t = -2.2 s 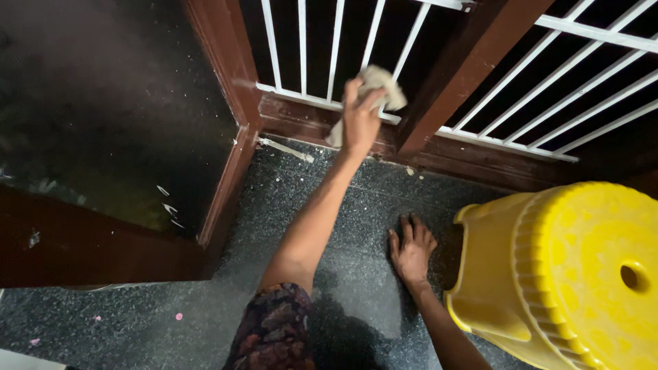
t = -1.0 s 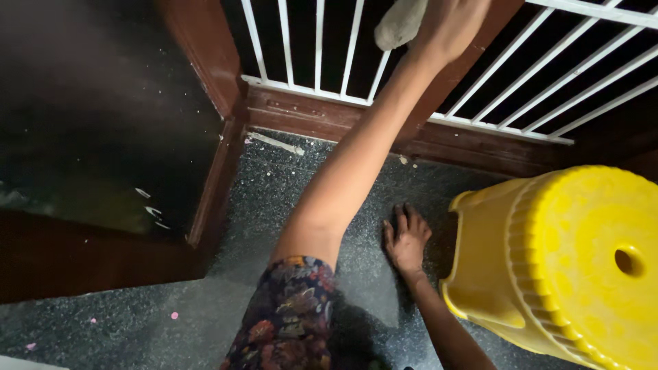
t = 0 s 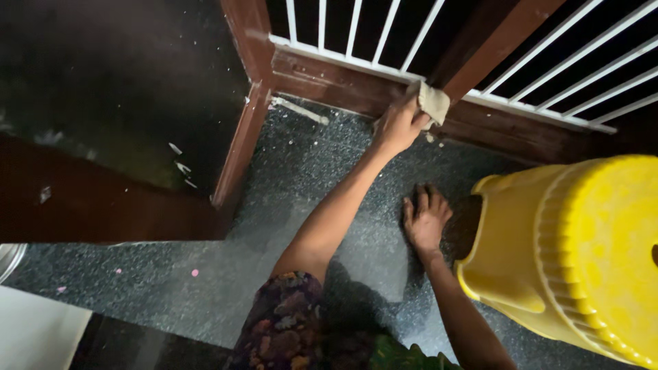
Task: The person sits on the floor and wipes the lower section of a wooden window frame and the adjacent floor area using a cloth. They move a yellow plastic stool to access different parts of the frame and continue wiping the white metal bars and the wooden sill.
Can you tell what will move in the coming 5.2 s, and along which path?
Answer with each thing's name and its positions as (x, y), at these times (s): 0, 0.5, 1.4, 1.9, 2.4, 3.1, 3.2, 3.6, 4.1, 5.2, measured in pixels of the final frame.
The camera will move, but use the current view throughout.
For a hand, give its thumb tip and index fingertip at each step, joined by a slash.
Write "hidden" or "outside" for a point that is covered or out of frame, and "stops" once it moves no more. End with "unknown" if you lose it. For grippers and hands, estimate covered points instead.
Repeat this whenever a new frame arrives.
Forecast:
beige cleaning cloth: (432, 104) (372, 120) (352, 130) (347, 87) outside (283, 33) (286, 49) (285, 0) (295, 38) (342, 99)
left hand: (425, 115)/(421, 92) (377, 161)/(373, 131) (316, 141)/(303, 121) (309, 140)/(297, 120) (307, 138)/(295, 118) (306, 135)/(293, 115) (306, 134)/(292, 115) (306, 134)/(293, 116) (307, 139)/(295, 119) (314, 147)/(302, 127)
right hand: (406, 201)/(419, 185) (400, 203)/(414, 189) (346, 170)/(360, 144) (358, 89)/(360, 80) outside (293, 73)/(286, 54) (303, 79)/(302, 70) (291, 19)/outside (315, 61)/(313, 29) (316, 77)/(307, 59)

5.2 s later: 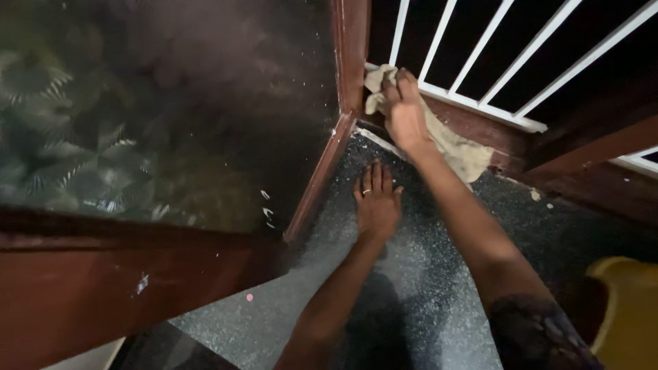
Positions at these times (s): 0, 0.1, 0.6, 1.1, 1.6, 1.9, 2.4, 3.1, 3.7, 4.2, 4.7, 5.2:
beige cleaning cloth: (437, 134) (435, 135) (436, 132) (441, 143) (467, 158) (440, 131) (452, 138) (410, 135) (468, 173) (504, 167) (450, 139) (454, 156)
right hand: (400, 107)/(390, 88) (384, 99)/(384, 83) (362, 121)/(368, 94) (433, 125)/(450, 111) (416, 111)/(425, 99) (373, 115)/(371, 104) (431, 149)/(427, 132) (419, 148)/(384, 124) (474, 172)/(477, 163) (449, 140)/(462, 119) (381, 108)/(382, 100) (432, 105)/(449, 101)

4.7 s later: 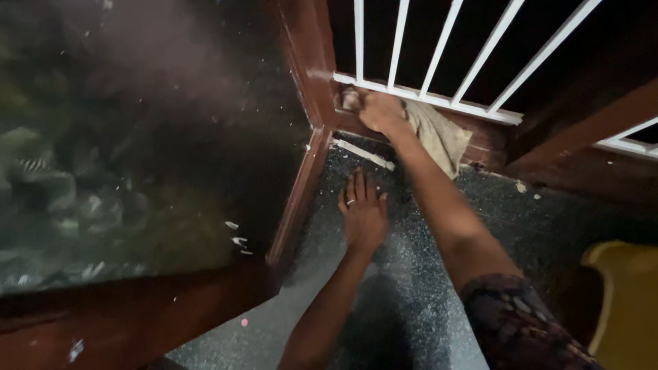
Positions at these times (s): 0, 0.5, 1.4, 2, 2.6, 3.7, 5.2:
beige cleaning cloth: (434, 134) (438, 151) (467, 139) (464, 83) (489, 33) hidden (462, 158)
left hand: (383, 195)/(366, 175) (375, 193)/(358, 173) (375, 193)/(357, 172) (380, 191)/(357, 169) (383, 187)/(362, 161) (396, 193)/(382, 160) (409, 195)/(400, 163)
right hand: (362, 106)/(363, 97) (412, 100)/(432, 94) (491, 136)/(479, 117) (482, 89)/(492, 59) (510, 50)/(520, 8) unknown

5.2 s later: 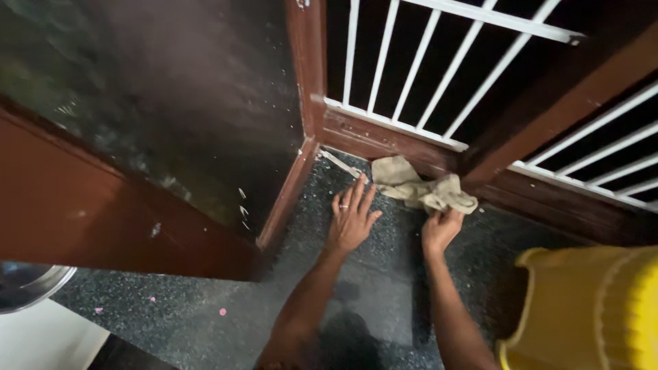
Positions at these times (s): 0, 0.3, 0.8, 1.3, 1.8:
beige cleaning cloth: (424, 188) (435, 201) (437, 199) (484, 139) (426, 12)
left hand: (380, 212)/(371, 184) (411, 191)/(396, 163) (452, 31)/outside (422, 31)/outside (404, 60)/(395, 36)
right hand: (439, 207)/(443, 195) (447, 220)/(449, 205) (456, 223)/(458, 209) (464, 150)/(468, 139) (392, 15)/outside

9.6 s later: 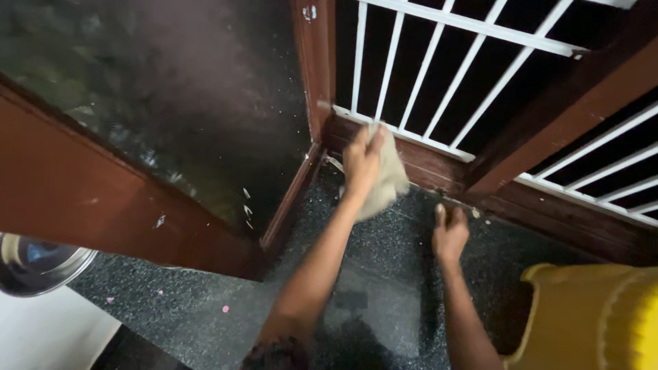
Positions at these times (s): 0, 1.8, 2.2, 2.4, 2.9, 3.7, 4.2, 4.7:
beige cleaning cloth: (382, 177) hidden hidden hidden hidden hidden (478, 82) hidden
right hand: (439, 206)/(444, 202) (418, 220)/(431, 214) (418, 222)/(431, 217) (422, 227)/(434, 220) (421, 223)/(434, 215) (422, 230)/(434, 223) stops

